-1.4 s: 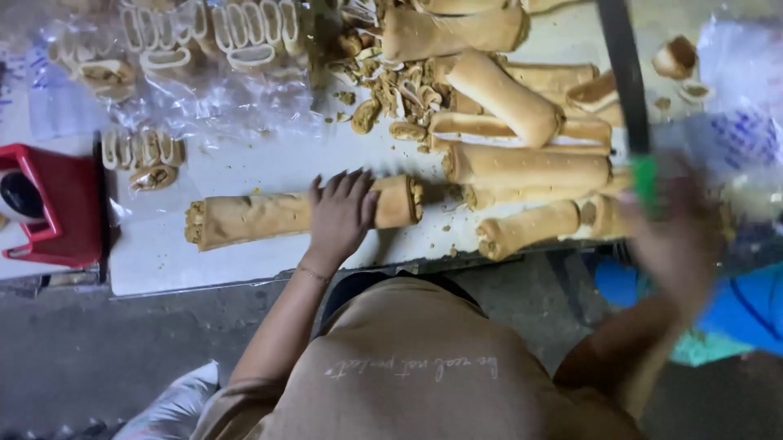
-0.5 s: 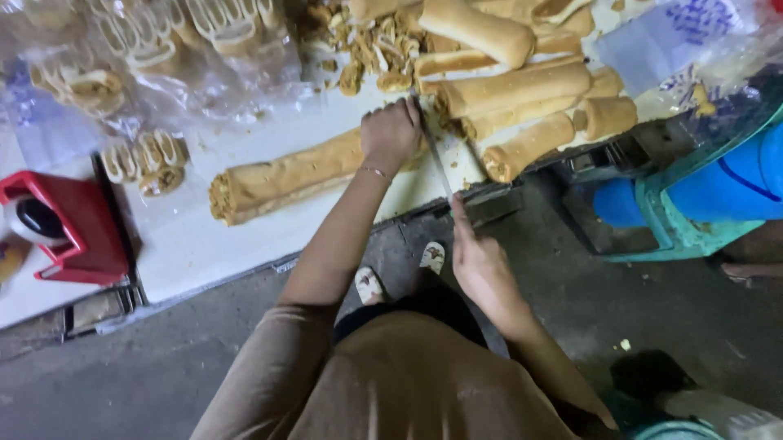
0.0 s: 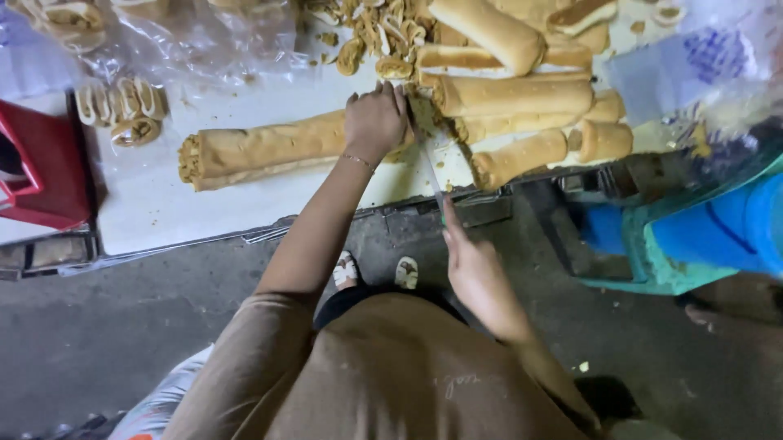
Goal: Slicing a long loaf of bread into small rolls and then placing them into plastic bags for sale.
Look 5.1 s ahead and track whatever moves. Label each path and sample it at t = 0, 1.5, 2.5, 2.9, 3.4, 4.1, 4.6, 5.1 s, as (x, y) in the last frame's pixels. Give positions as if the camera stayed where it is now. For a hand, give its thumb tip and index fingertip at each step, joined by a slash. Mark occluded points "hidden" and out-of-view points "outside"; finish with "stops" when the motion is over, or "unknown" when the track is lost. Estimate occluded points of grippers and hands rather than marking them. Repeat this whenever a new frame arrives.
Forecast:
long knife with green handle: (428, 165) (406, 130) (412, 168) (411, 169) (409, 180) (406, 174) (465, 152) (565, 146)
bunch of bread trimmings: hidden (425, 125) (425, 125) (425, 125) (425, 125) (425, 125) (432, 128) (448, 138)
left hand: (401, 91)/(390, 94) (398, 93)/(390, 112) (398, 93)/(390, 116) (401, 94)/(393, 115) (400, 93)/(391, 112) (403, 93)/(396, 112) (400, 117)/(407, 83) (458, 130)/(444, 111)
right hand: (447, 239)/(449, 197) (420, 170)/(414, 145) (431, 223)/(428, 188) (424, 226)/(424, 184) (427, 248)/(430, 214) (421, 239)/(414, 201) (486, 216)/(483, 182) (591, 206)/(584, 182)

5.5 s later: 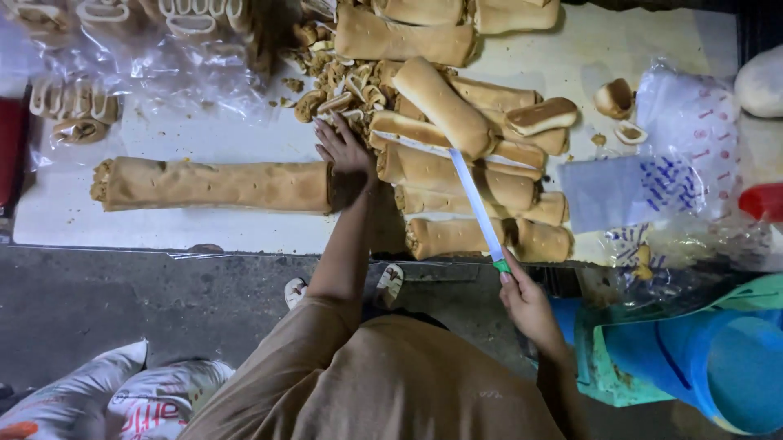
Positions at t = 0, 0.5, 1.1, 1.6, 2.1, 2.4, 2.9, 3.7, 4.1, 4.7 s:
long knife with green handle: (480, 214) (487, 226) (407, 216) (306, 220) (305, 173) (289, 188) (293, 200) (299, 230) (304, 239) (311, 196)
left hand: (350, 132)/(334, 113) (335, 16)/(331, 24) (307, 108)/(315, 104) (320, 159)/(324, 157) (311, 157)/(312, 147) (317, 164)/(315, 149) (329, 175)/(312, 146) (331, 175)/(307, 148) (331, 173)/(308, 154) (328, 171)/(312, 153)
right hand: (505, 279)/(499, 251) (506, 289)/(509, 257) (420, 288)/(425, 255) (302, 295)/(310, 262) (312, 240)/(314, 205) (302, 245)/(303, 206) (295, 235)/(302, 210) (310, 279)/(314, 253) (315, 304)/(324, 270) (316, 246)/(317, 215)

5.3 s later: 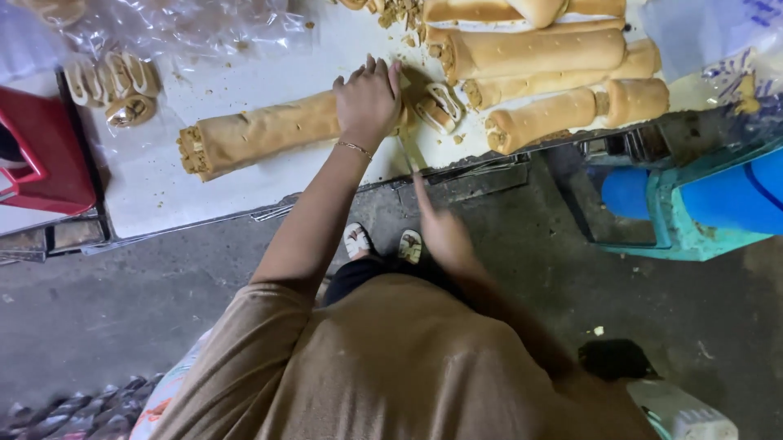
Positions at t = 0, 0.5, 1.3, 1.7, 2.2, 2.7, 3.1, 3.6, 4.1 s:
long knife with green handle: (404, 147) (413, 176) (417, 125) (378, 83) (372, 94) (394, 140) (398, 150) stops
left hand: (398, 66)/(385, 76) (400, 67)/(385, 63) (379, 77)/(373, 89) (381, 76)/(368, 70) (398, 83)/(366, 69) (407, 86)/(367, 66) (408, 90)/(369, 75) (409, 89)/(371, 79) (409, 92)/(372, 91)
right hand: (426, 218)/(417, 177) (440, 254)/(426, 220) (436, 216)/(441, 172) (417, 164)/(399, 113) (389, 140)/(382, 117) (415, 179)/(406, 171) (434, 207)/(421, 175) (420, 218)/(416, 184) (411, 208)/(404, 173)

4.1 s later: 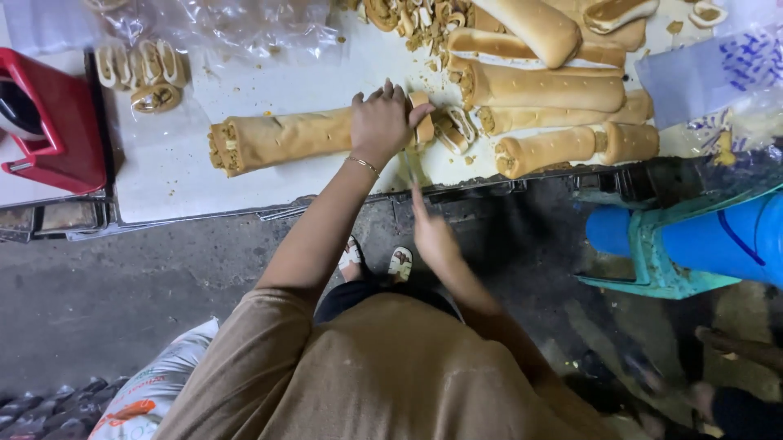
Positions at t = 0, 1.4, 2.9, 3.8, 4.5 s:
long knife with green handle: (409, 165) (392, 106) (408, 164) (403, 167) (420, 192)
left hand: (434, 108)/(396, 103) (393, 100)/(380, 84) (418, 105)/(381, 104) (419, 105)/(383, 105) (386, 104)/(375, 80)
right hand: (418, 219)/(416, 185) (404, 176)/(400, 129) (432, 217)/(426, 184) (416, 226)/(415, 193) (445, 278)/(448, 238)

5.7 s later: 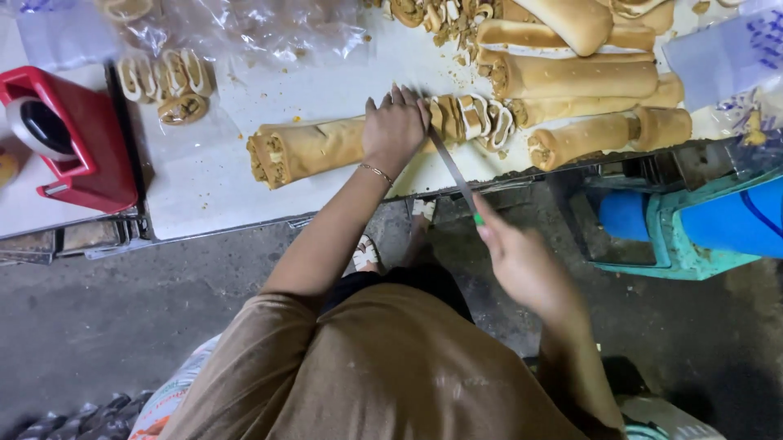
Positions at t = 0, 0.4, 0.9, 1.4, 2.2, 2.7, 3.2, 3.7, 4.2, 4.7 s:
long knife with green handle: (454, 171) (453, 172) (443, 165) (422, 129) (417, 148) (458, 246) (426, 151) (407, 115) (416, 138) (430, 175)
left hand: (422, 104)/(404, 87) (444, 110)/(405, 86) (450, 116)/(408, 86) (450, 113)/(405, 95) (450, 115)/(406, 104) (427, 106)/(408, 90) (405, 105)/(392, 122) (428, 107)/(390, 99) (436, 115)/(390, 116) (437, 114)/(392, 122)
right hand: (477, 215)/(471, 182) (477, 212)/(469, 181) (470, 215)/(460, 178) (440, 193)/(434, 152) (433, 202)/(427, 170) (491, 303)/(483, 270) (444, 223)/(445, 184) (437, 178)/(419, 131) (442, 188)/(430, 159) (453, 232)/(445, 194)

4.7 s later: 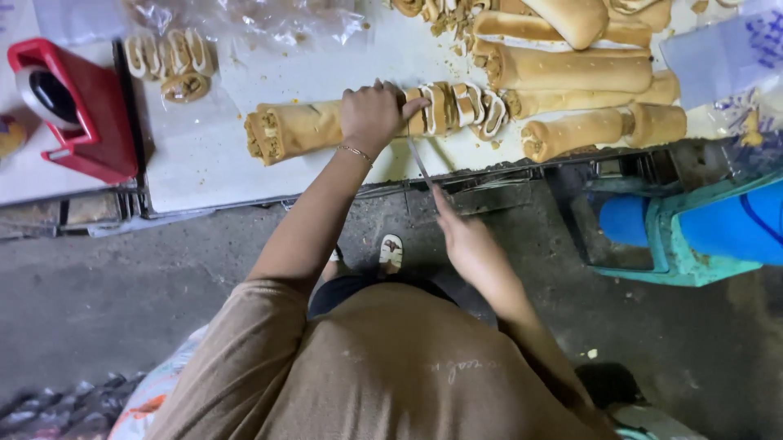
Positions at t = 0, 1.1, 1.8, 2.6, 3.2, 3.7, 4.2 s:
long knife with green handle: (418, 159) (390, 106) (410, 157) (400, 146) (396, 144) (386, 113) (384, 110)
left hand: (430, 101)/(387, 109) (429, 101)/(384, 116) (390, 95)/(377, 104) (391, 93)/(377, 93) (413, 103)/(375, 98) (411, 100)/(370, 73) (412, 96)/(372, 108)
right hand: (438, 216)/(432, 179) (408, 179)/(403, 146) (425, 240)/(429, 201) (418, 194)/(414, 157) (415, 197)/(412, 163) (403, 175)/(398, 138) (397, 173)/(393, 141)

